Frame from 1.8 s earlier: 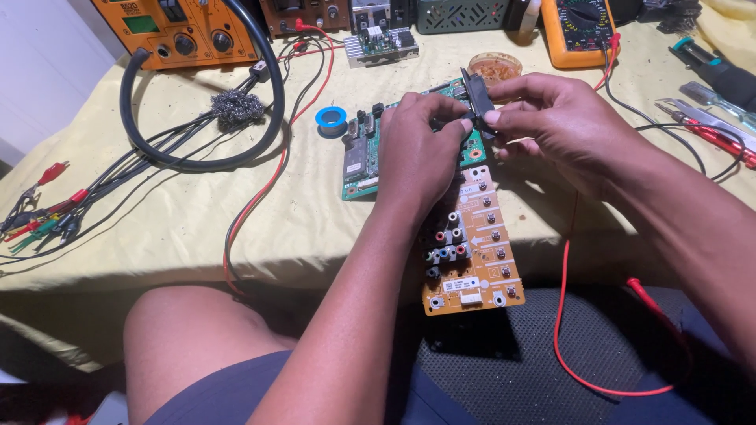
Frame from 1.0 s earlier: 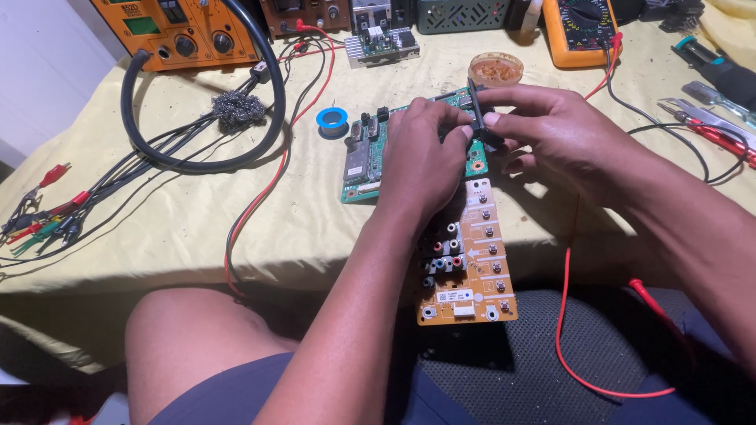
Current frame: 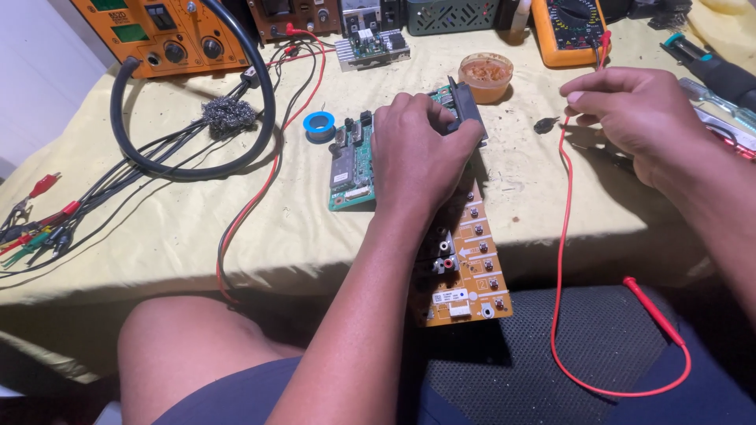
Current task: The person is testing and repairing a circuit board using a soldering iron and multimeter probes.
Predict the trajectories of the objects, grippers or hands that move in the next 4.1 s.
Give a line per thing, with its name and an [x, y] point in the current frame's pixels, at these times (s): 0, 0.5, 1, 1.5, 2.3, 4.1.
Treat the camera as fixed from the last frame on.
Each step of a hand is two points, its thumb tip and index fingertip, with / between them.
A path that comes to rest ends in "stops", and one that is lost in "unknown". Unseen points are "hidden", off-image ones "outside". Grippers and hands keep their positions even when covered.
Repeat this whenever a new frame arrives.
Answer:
black plastic bracket: [465, 104] [461, 95] [454, 83] [450, 82] stops
red precision screwdriver: [732, 143] hidden hidden hidden [708, 135] [736, 122]
black multimeter probe: hidden [628, 165] [609, 157] [618, 131] [632, 157] [667, 177]
left hand: [466, 127]/[450, 132] [461, 116]/[445, 119] [457, 104]/[440, 110] [451, 105]/[437, 110] [453, 99]/[437, 107] [454, 94]/[438, 105]
right hand: [567, 102]/[564, 93] [670, 110]/[669, 109] [614, 164]/[617, 151] [612, 141]/[620, 133] [713, 121]/[706, 115] [719, 101]/[700, 125]

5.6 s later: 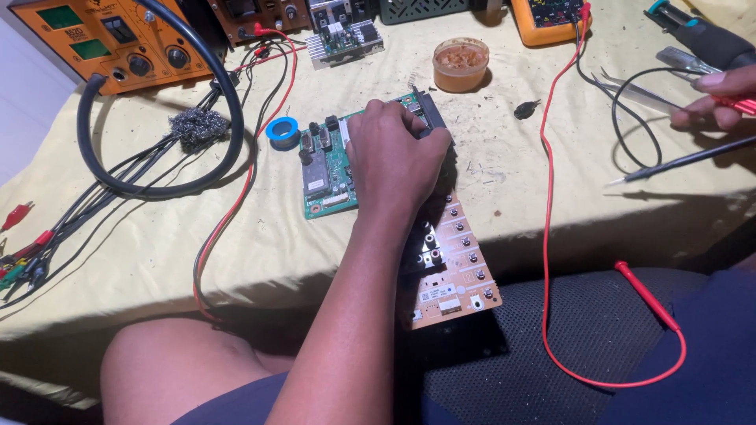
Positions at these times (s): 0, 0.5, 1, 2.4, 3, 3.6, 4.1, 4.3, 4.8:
black plastic bracket: [430, 112] [432, 112] [433, 111] [431, 122] [443, 145] stops
red precision screwdriver: [732, 104] [736, 88] [740, 23] [520, 104] [509, 104] [504, 108] stops
black multimeter probe: [676, 163] [645, 111] [614, 148] hidden hidden hidden hidden hidden hidden
left hand: [429, 137]/[420, 142] [430, 140]/[426, 137] [432, 137]/[424, 142] [445, 142]/[421, 138] [433, 96]/[441, 118] [433, 98]/[436, 127] [435, 100]/[440, 136] [436, 104]/[428, 136] [440, 103]/[436, 127]
right hand: [712, 79]/[699, 104] outside/[744, 21] [702, 4]/[659, 27] [529, 105]/[528, 100] [519, 107]/[518, 98] [513, 111]/[514, 101] [515, 116]/[509, 103] [515, 123]/[508, 104] [522, 119]/[512, 106]

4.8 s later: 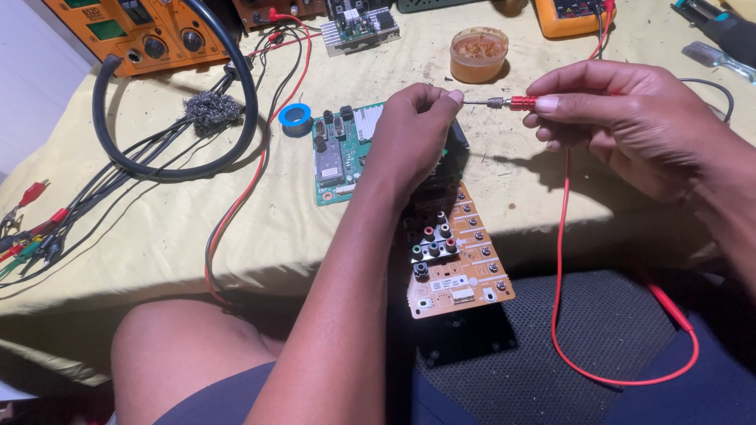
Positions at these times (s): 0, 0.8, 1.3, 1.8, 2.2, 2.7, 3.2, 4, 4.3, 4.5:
black plastic bracket: [458, 135] [444, 107] [444, 102] [440, 65] stops
red precision screwdriver: [524, 103] [543, 88] [541, 86] [534, 42] [512, 45] [500, 47] [494, 49] stops
left hand: [457, 91]/[452, 115] [447, 128]/[430, 128] [454, 120]/[433, 117] [441, 83]/[420, 93] [448, 80]/[419, 91] [446, 77]/[418, 88] [449, 80]/[422, 89] stops
right hand: [542, 109]/[532, 95] [558, 101]/[559, 81] [557, 98]/[563, 78] [555, 27]/[573, 21] [524, 26]/[536, 27] [513, 29]/[526, 27] [506, 30]/[514, 25] [507, 22]/[518, 26] [503, 24]/[513, 30] [502, 22]/[512, 34]

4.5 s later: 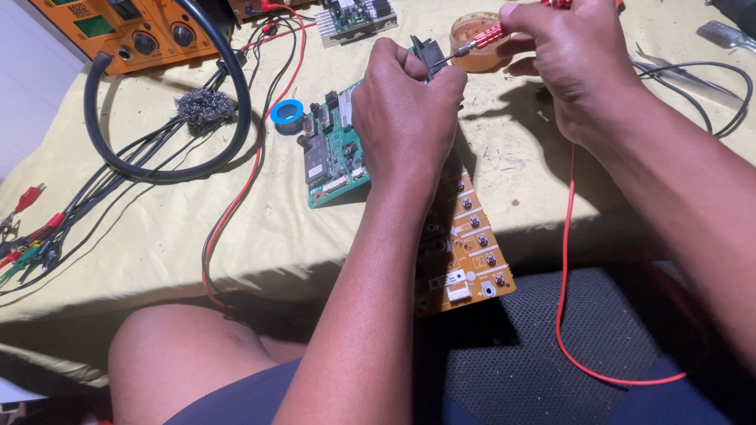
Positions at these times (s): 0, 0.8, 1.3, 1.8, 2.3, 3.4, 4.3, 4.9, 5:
black plastic bracket: [430, 56] [429, 58] [427, 59] [431, 61] [431, 64] [438, 99] [437, 100] hidden hidden
red precision screwdriver: [490, 35] [494, 36] [490, 41] [487, 41] [485, 44] [581, 47] [565, 57] [568, 44] [560, 50]
left hand: [442, 76]/[414, 84] [439, 77]/[414, 86] [440, 81]/[414, 90] [441, 84]/[415, 90] [441, 88]/[416, 92] [442, 124]/[430, 116] [431, 111]/[422, 115] [477, 91]/[471, 76] [478, 89]/[474, 76]
right hand: [500, 7]/[511, 20] [497, 11]/[519, 5] [505, 1]/[509, 16] [496, 9]/[516, 0] [492, 13]/[520, 6] [608, 27]/[618, 22] [590, 41]/[604, 31] [587, 24]/[607, 25] [578, 30]/[598, 29]

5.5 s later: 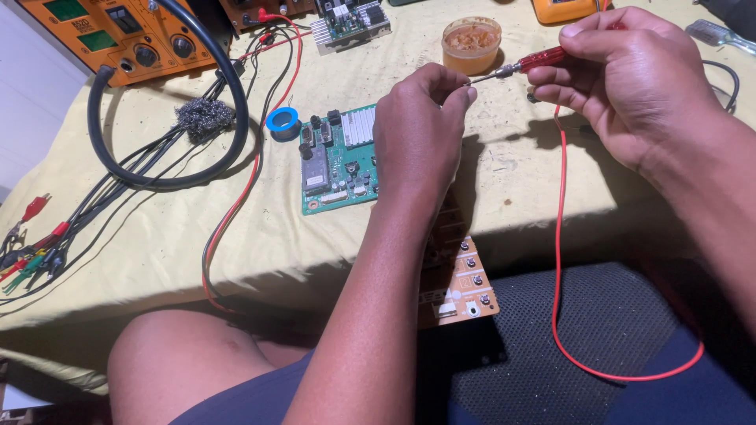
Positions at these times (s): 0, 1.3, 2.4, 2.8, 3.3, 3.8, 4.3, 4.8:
green and orange circuit board assembly: [345, 158] [345, 158] [341, 158] [340, 158] [339, 159] [331, 159] stops
black plastic bracket: hidden hidden [433, 107] [434, 110] [432, 104] [429, 72] stops
red precision screwdriver: [542, 59] [527, 64] [536, 75] [531, 79] [529, 76] [511, 52] [507, 52] [502, 57]
left hand: [468, 90]/[468, 92] [449, 110]/[456, 113] [434, 116]/[416, 112] [441, 132]/[413, 122] [446, 113]/[414, 116] [428, 90]/[402, 115] [426, 98]/[403, 126] [427, 95]/[406, 124]
right hand: [557, 40]/[579, 38] [545, 32]/[561, 27] [555, 56]/[568, 50] [550, 61]/[561, 54] [548, 58]/[557, 50] [536, 19]/[548, 14] [532, 24]/[543, 14] [526, 29]/[536, 19]

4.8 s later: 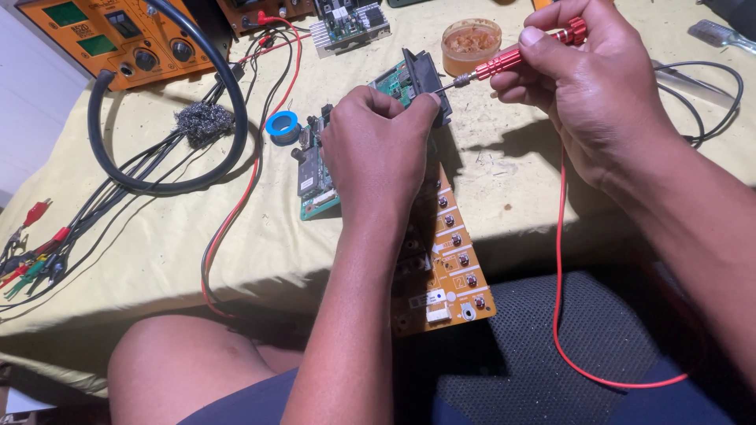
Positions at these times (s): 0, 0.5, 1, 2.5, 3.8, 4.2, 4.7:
red precision screwdriver: [500, 63] [498, 63] [496, 64] [491, 65] [487, 65] stops
right hand: [524, 34]/[534, 24] [515, 29]/[530, 27] [511, 24]/[525, 25] [501, 18]/[529, 28] [498, 28]/[526, 23] [498, 20]/[524, 20] [492, 35]/[526, 17]

